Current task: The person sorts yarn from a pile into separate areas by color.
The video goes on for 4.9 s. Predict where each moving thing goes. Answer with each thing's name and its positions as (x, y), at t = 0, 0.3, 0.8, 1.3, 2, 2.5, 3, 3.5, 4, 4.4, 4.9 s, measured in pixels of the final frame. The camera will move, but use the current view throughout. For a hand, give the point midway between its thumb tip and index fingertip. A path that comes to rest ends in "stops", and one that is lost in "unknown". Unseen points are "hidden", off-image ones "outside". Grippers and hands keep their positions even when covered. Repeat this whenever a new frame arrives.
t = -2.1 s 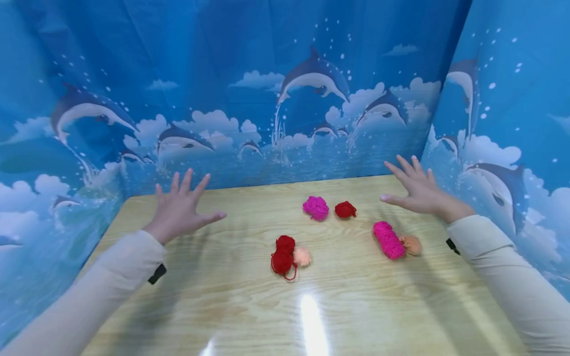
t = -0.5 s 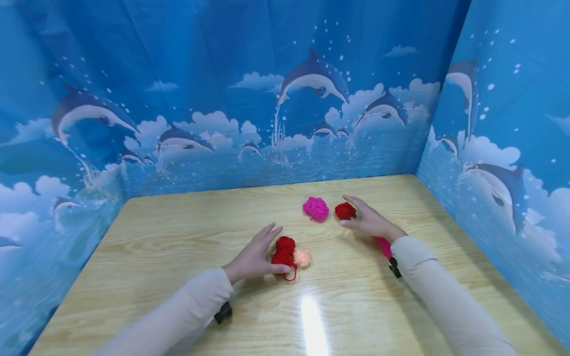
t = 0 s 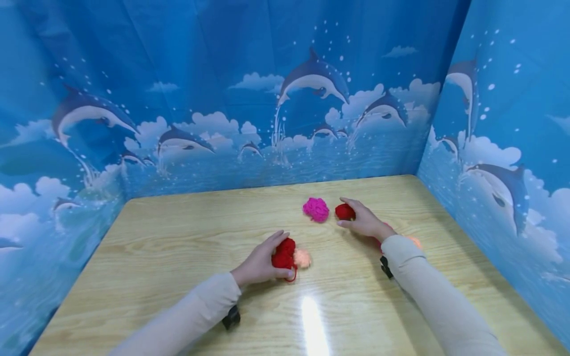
large red yarn skein: (284, 255) (284, 256) (284, 250) (282, 247) (274, 237) (258, 229) (238, 224) (218, 225) (207, 231) (202, 233) (202, 236)
small red yarn ball: (345, 212) (343, 212) (343, 213) (343, 212) (342, 208) (324, 208) (301, 215) (277, 224) (254, 230) (246, 232) (237, 235)
left hand: (291, 252) (291, 253) (286, 249) (279, 249) (270, 237) (255, 230) (234, 224) (214, 225) (203, 230) (198, 233) (198, 237)
right hand: (339, 210) (337, 211) (338, 212) (338, 212) (337, 208) (318, 207) (294, 215) (271, 224) (247, 229) (239, 232) (230, 234)

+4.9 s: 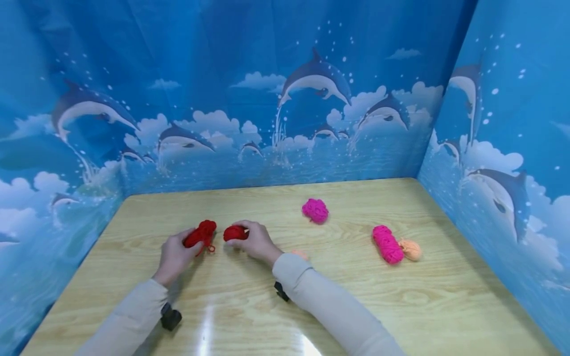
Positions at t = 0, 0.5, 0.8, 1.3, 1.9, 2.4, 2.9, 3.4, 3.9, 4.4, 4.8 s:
small red yarn ball: (235, 234) (227, 237) (224, 238) (221, 239) stops
left hand: (196, 236) (195, 240) (195, 241) (196, 242) (196, 243) (197, 242) (197, 242) (196, 238) (201, 231) (209, 228) (225, 226)
right hand: (228, 234) (223, 239) (219, 239) (216, 239) (219, 239) (218, 240) (220, 239) (222, 233) (241, 220) (268, 210) (290, 204)

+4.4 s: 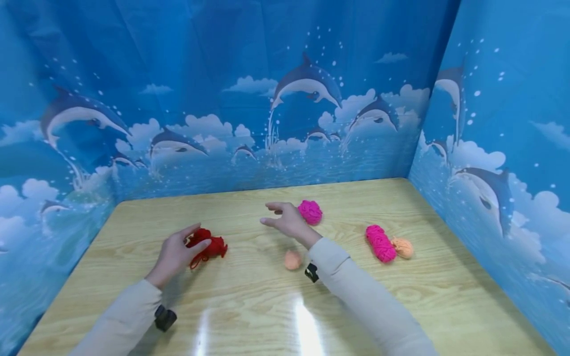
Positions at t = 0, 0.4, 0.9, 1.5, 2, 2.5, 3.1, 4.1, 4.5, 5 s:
peach yarn ball: (403, 248) (403, 248) (403, 248) (403, 248) (403, 248) (403, 248) (401, 243) (403, 237) (393, 229) (363, 228)
left hand: (203, 231) (219, 229) (246, 232) (277, 242) (295, 251) (298, 256) (297, 259) (295, 259) stops
right hand: (262, 212) (284, 206) (319, 203) (355, 206) (387, 217) (399, 238) (398, 245) (398, 237) (390, 227) (362, 228)

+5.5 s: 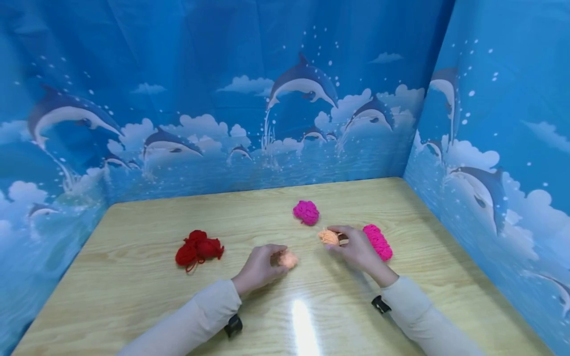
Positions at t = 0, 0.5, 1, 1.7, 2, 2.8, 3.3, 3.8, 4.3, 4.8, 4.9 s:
peach yarn ball: (329, 237) (308, 246) (305, 249) (302, 250) (303, 252) stops
left hand: (287, 259) (287, 259) (287, 260) (288, 260) (288, 260) (286, 255) (285, 236) (295, 222) (306, 213) (309, 207) (310, 207)
right hand: (327, 237) (306, 247) (302, 250) (302, 251) (301, 251) (302, 250) (321, 235) (356, 223) (372, 233) stops

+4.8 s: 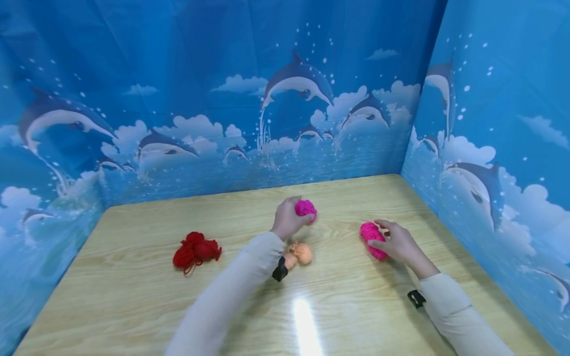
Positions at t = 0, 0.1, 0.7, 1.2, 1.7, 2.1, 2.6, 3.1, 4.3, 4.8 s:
oblong hot pink yarn skein: (374, 240) (374, 240) (374, 241) (373, 241) (372, 237) (367, 229) (354, 213) (339, 205) (324, 208) (324, 208)
right hand: (372, 233) (371, 233) (370, 235) (370, 235) (371, 231) (366, 223) (353, 208) (338, 200) (323, 203) (323, 204)

